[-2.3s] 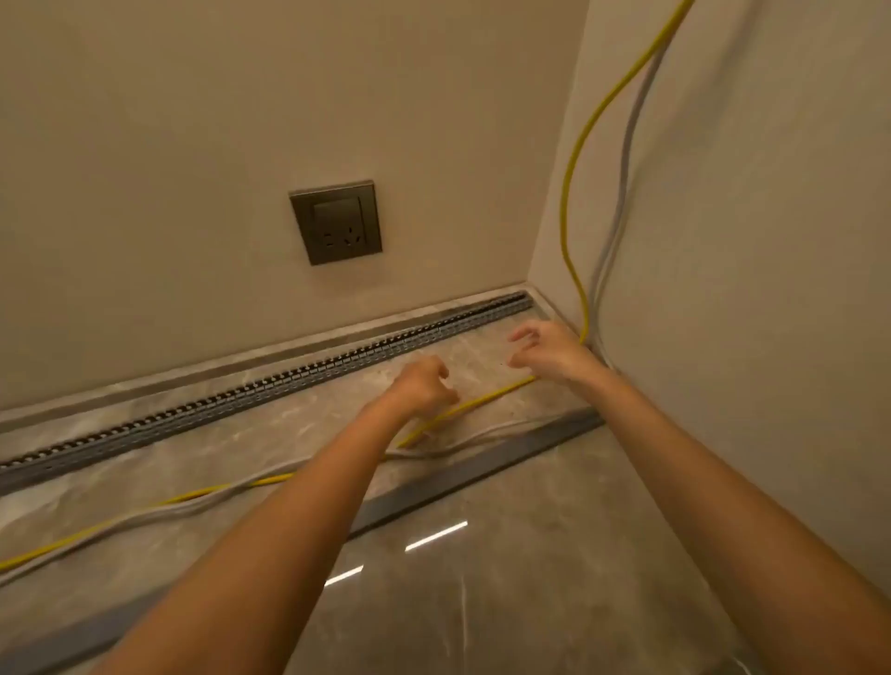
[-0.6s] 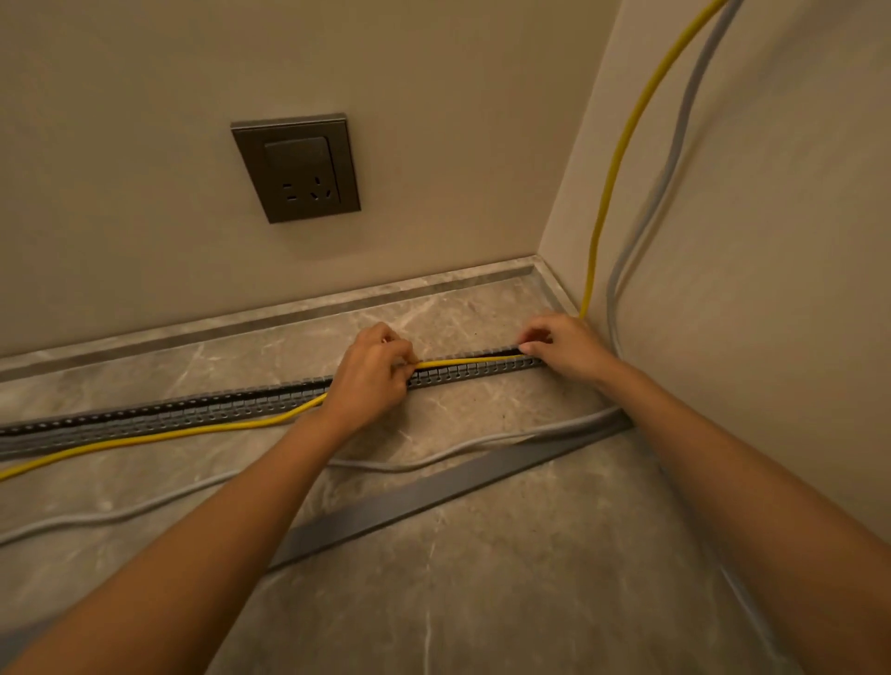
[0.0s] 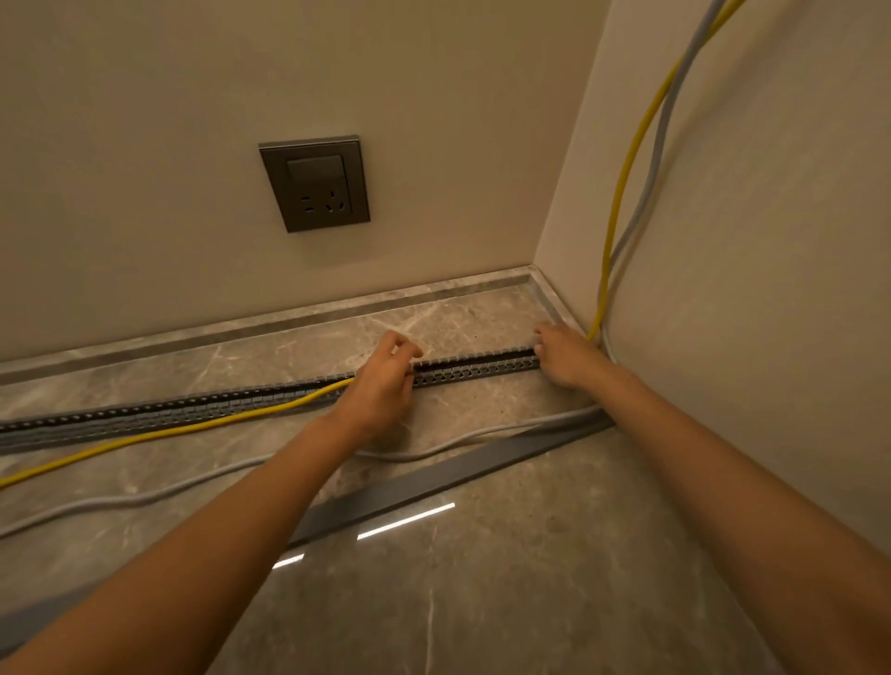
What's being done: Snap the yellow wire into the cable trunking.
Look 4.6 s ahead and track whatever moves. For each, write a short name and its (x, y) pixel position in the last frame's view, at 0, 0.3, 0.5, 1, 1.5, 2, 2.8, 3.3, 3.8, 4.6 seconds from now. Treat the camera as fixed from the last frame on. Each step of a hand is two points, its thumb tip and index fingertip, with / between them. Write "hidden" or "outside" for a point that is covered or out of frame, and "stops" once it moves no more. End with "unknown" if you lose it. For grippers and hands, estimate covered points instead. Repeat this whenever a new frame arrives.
yellow wire: (327, 390) (394, 373) (329, 392) (322, 372) (190, 398) (178, 399) (101, 418) (32, 427) outside outside
slotted gray cable trunking: (237, 404) (190, 410) (165, 411) (144, 411) (134, 412) (201, 401) (172, 408) (155, 409) (218, 399) (132, 416)
left hand: (404, 371)/(415, 359) (361, 385)/(357, 363) (301, 383)/(305, 368) (268, 378)/(273, 376) (276, 402)/(290, 374) (111, 421)/(130, 391) (42, 420)/(44, 425) outside/(22, 396) outside outside
right hand: (539, 343)/(536, 333) (458, 352)/(455, 329) (366, 389)/(350, 368) (381, 383)/(358, 357) (373, 382)/(367, 372) (224, 405)/(205, 384) (138, 427)/(167, 410) (59, 432)/(66, 403) outside outside

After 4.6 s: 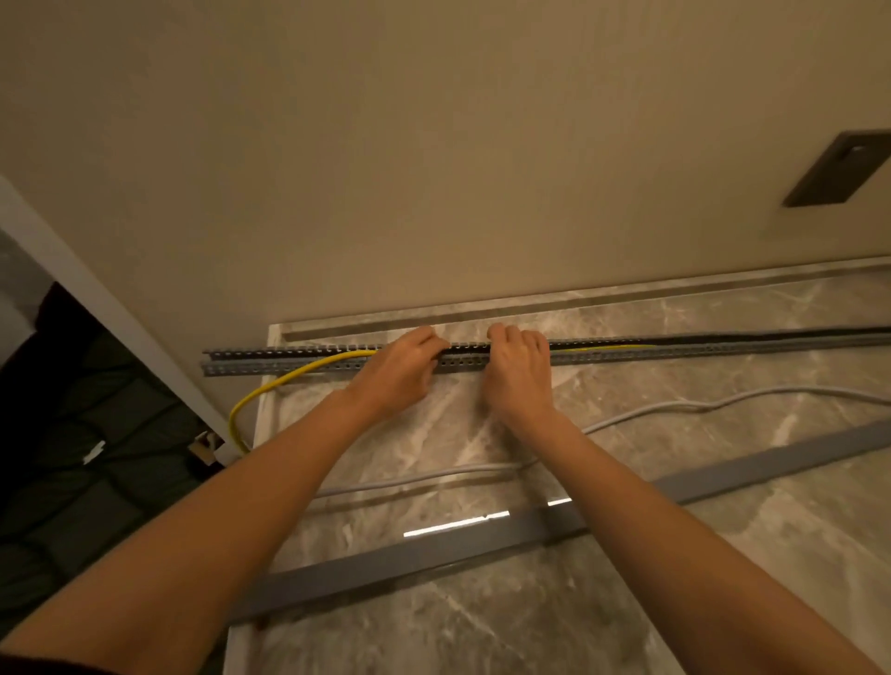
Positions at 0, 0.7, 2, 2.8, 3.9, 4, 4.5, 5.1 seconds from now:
yellow wire: (599, 349) (352, 351) (309, 344) (324, 342) (323, 347) (324, 345) (636, 344) (633, 345)
slotted gray cable trunking: (613, 349) (558, 351) (533, 354) (548, 353) stops
left hand: (424, 359)/(440, 343) (244, 399)/(259, 383) (192, 361)/(220, 348) (248, 342)/(245, 339) (221, 394)/(229, 373) (225, 398)/(230, 377) (268, 391)/(260, 389) (311, 494)/(292, 481)
right hand: (506, 370)/(497, 347) (384, 395)/(363, 373) (347, 367)/(311, 331) (344, 370)/(330, 364) (335, 387)/(321, 377) (329, 375)/(319, 364) (336, 359)/(321, 341) (320, 479)/(336, 485)

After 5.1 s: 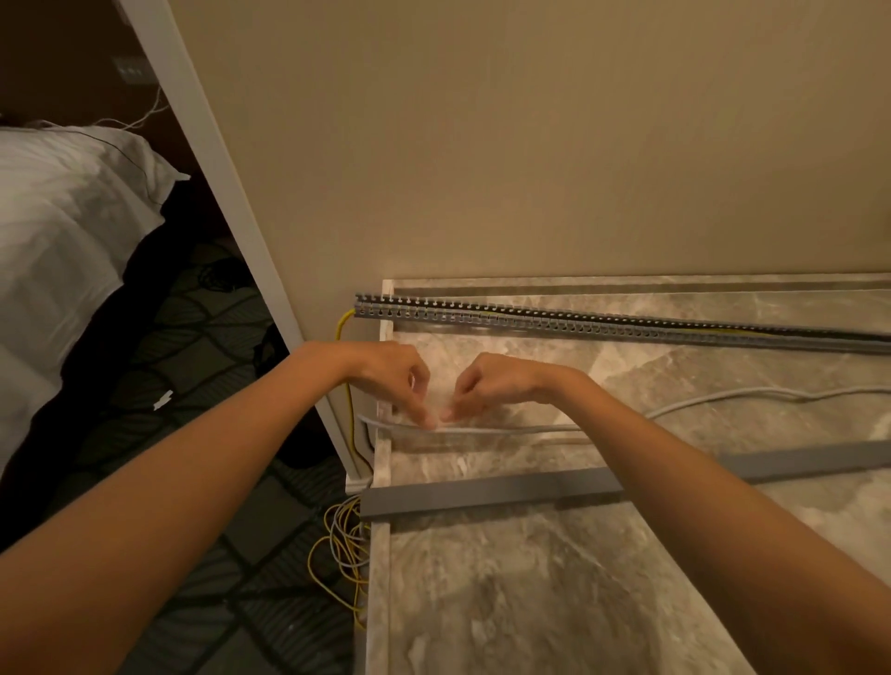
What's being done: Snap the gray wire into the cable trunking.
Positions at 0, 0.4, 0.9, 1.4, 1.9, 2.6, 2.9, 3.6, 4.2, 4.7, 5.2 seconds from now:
gray wire: (703, 399) (687, 395) (668, 371) (671, 369) (677, 367) (688, 356) (673, 358) (571, 340) (587, 335) (588, 327) (697, 337)
slotted gray cable trunking: (654, 330) (654, 330) (654, 330) (636, 328) (652, 330) (679, 336) (673, 336) (682, 335) (699, 334) (623, 334) (622, 333)
left hand: (432, 426)/(414, 413) (402, 352)/(395, 349) (363, 278)/(356, 279) (382, 290)/(369, 297) (430, 302)/(433, 297) (524, 307)/(525, 301) (553, 318)/(530, 299) (554, 307)/(553, 300) (552, 344)/(576, 335) (595, 309)/(594, 304) (627, 320)/(606, 315)
right hand: (441, 413)/(458, 418) (448, 356)/(459, 363) (439, 277)/(450, 281) (464, 304)/(465, 305) (522, 316)/(507, 303) (591, 314)/(572, 308) (587, 316)/(570, 315) (646, 331)/(623, 304) (663, 373)/(649, 345) (671, 318)/(646, 311) (667, 334)/(654, 329)

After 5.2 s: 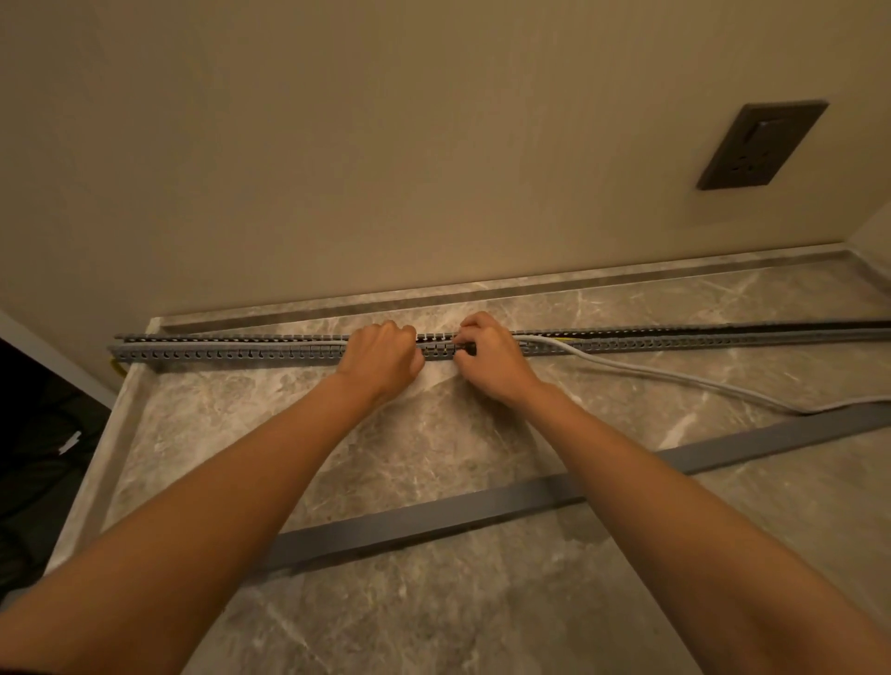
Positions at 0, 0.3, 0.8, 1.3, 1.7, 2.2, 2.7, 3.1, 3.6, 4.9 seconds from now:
gray wire: (536, 340) (483, 338) (579, 335) (577, 335) (599, 335) (664, 337) (703, 324) (697, 334) (745, 337) (818, 348)
slotted gray cable trunking: (443, 347) (484, 344) (468, 348) (477, 346) (473, 345) (480, 347) (568, 344) (574, 342) (577, 344) (611, 354)
left hand: (410, 340)/(398, 334) (445, 332)/(436, 324) (553, 326)/(535, 309) (551, 327)/(544, 323) (575, 330)/(568, 325) (617, 332)/(617, 322) (685, 316)/(674, 310) (707, 322)/(685, 318) (739, 318)/(723, 309) (805, 340)/(787, 332)
right hand: (458, 349)/(455, 344) (511, 345)/(502, 316) (616, 335)/(607, 328) (606, 333)/(603, 338) (610, 336)/(616, 332) (699, 358)/(681, 329) (731, 328)/(722, 316) (726, 330)/(722, 328) (769, 343)/(756, 326) (819, 344)/(800, 339)

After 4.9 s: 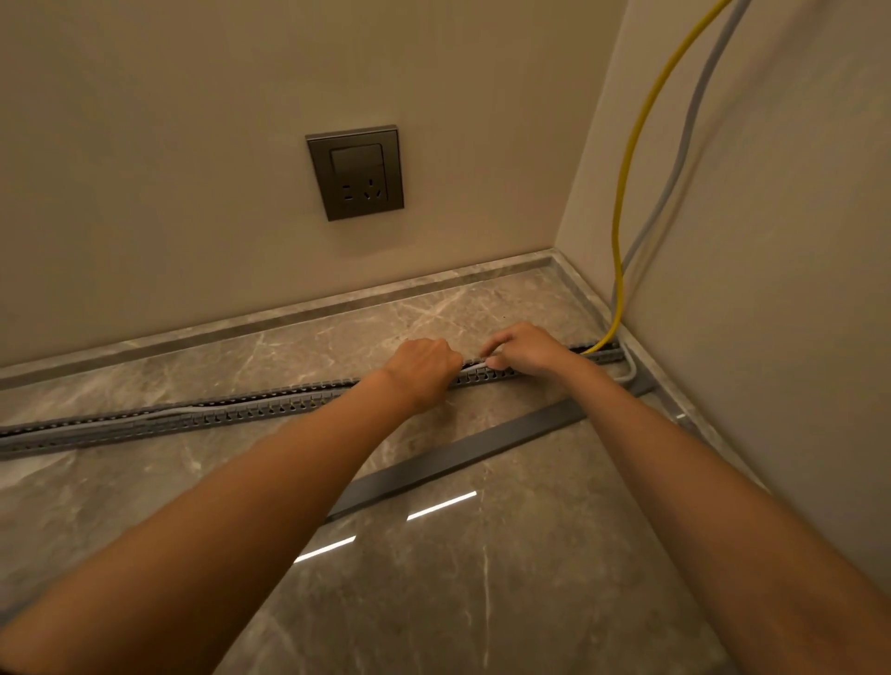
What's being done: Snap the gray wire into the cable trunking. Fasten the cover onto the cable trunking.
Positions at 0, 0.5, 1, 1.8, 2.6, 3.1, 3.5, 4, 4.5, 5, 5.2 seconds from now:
gray wire: (473, 367) (491, 359) (430, 340) (480, 329) (498, 330) (292, 374) (274, 365) stops
slotted gray cable trunking: (230, 411) (255, 402) (224, 387) (263, 377) (279, 375) (296, 372) (297, 370) (263, 372) stops
flat gray trunking cover: (355, 494) (355, 494) (355, 494) (355, 494) (355, 494) (355, 494) (355, 494) (355, 494) (234, 505) (239, 410) (271, 396)
left hand: (446, 364)/(445, 355) (465, 352)/(467, 346) (388, 339)/(389, 330) (440, 325)/(448, 314) (465, 311)/(467, 304) (482, 321)/(489, 312) (480, 318)/(491, 307) (517, 446)/(490, 411) (448, 424)/(446, 405) (412, 373)/(396, 364) (439, 360)/(430, 348)
right hand: (485, 362)/(477, 357) (509, 359)/(506, 349) (460, 326)/(461, 331) (510, 321)/(510, 291) (539, 314)/(519, 298) (545, 274)/(528, 285) (562, 281)/(543, 281) (558, 385)/(560, 379) (546, 393)/(550, 385) (531, 344)/(534, 340) (531, 342)/(534, 335)

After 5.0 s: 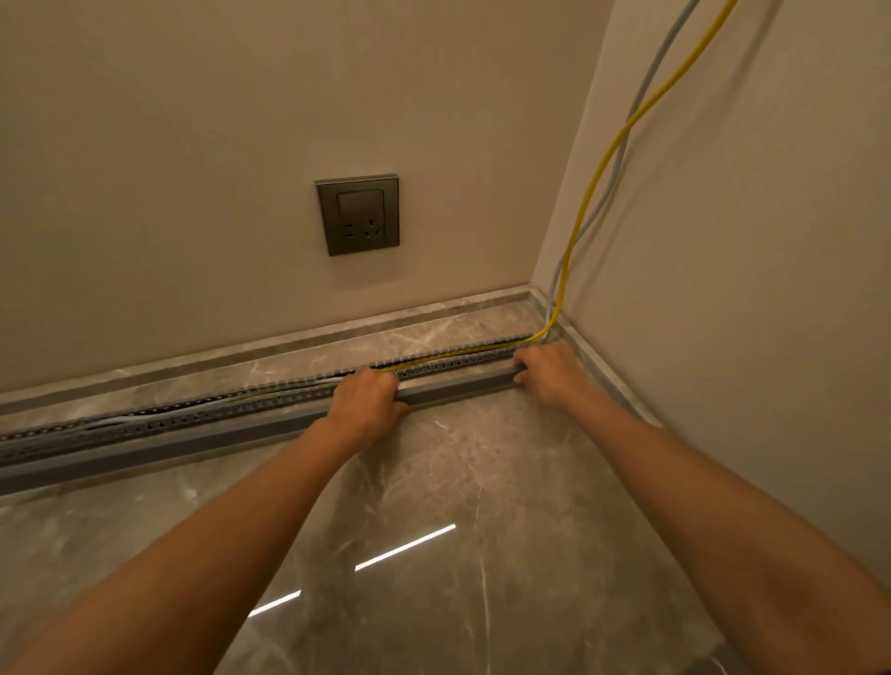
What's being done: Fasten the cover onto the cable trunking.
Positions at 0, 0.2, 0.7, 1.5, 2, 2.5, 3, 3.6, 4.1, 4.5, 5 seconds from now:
slotted gray cable trunking: (244, 404) (244, 404) (293, 394) (318, 391) (317, 395) (319, 395) (320, 394) (330, 423) (326, 422) (321, 428) (327, 404)
flat gray trunking cover: (251, 431) (274, 422) (318, 400) (342, 397) (340, 403) (342, 402) (343, 401) (352, 396) (348, 395) (343, 404) (345, 411)
left hand: (407, 398)/(390, 390) (432, 386)/(423, 375) (473, 357)/(470, 342) (484, 357)/(488, 342) (488, 358)/(494, 345) (489, 366)/(485, 353) (500, 365)/(487, 354) (492, 353)/(480, 357) (493, 347)/(483, 361) (495, 403)/(488, 381) (520, 379)/(508, 357)
right hand: (516, 370)/(518, 367) (515, 369)/(518, 362) (523, 354)/(521, 348) (527, 358)/(527, 340) (528, 369)/(526, 349) (527, 368)/(524, 354) (516, 371)/(520, 355) (513, 329)/(517, 351) (517, 332)/(521, 353) (515, 366)/(518, 372) (535, 390)/(529, 366)

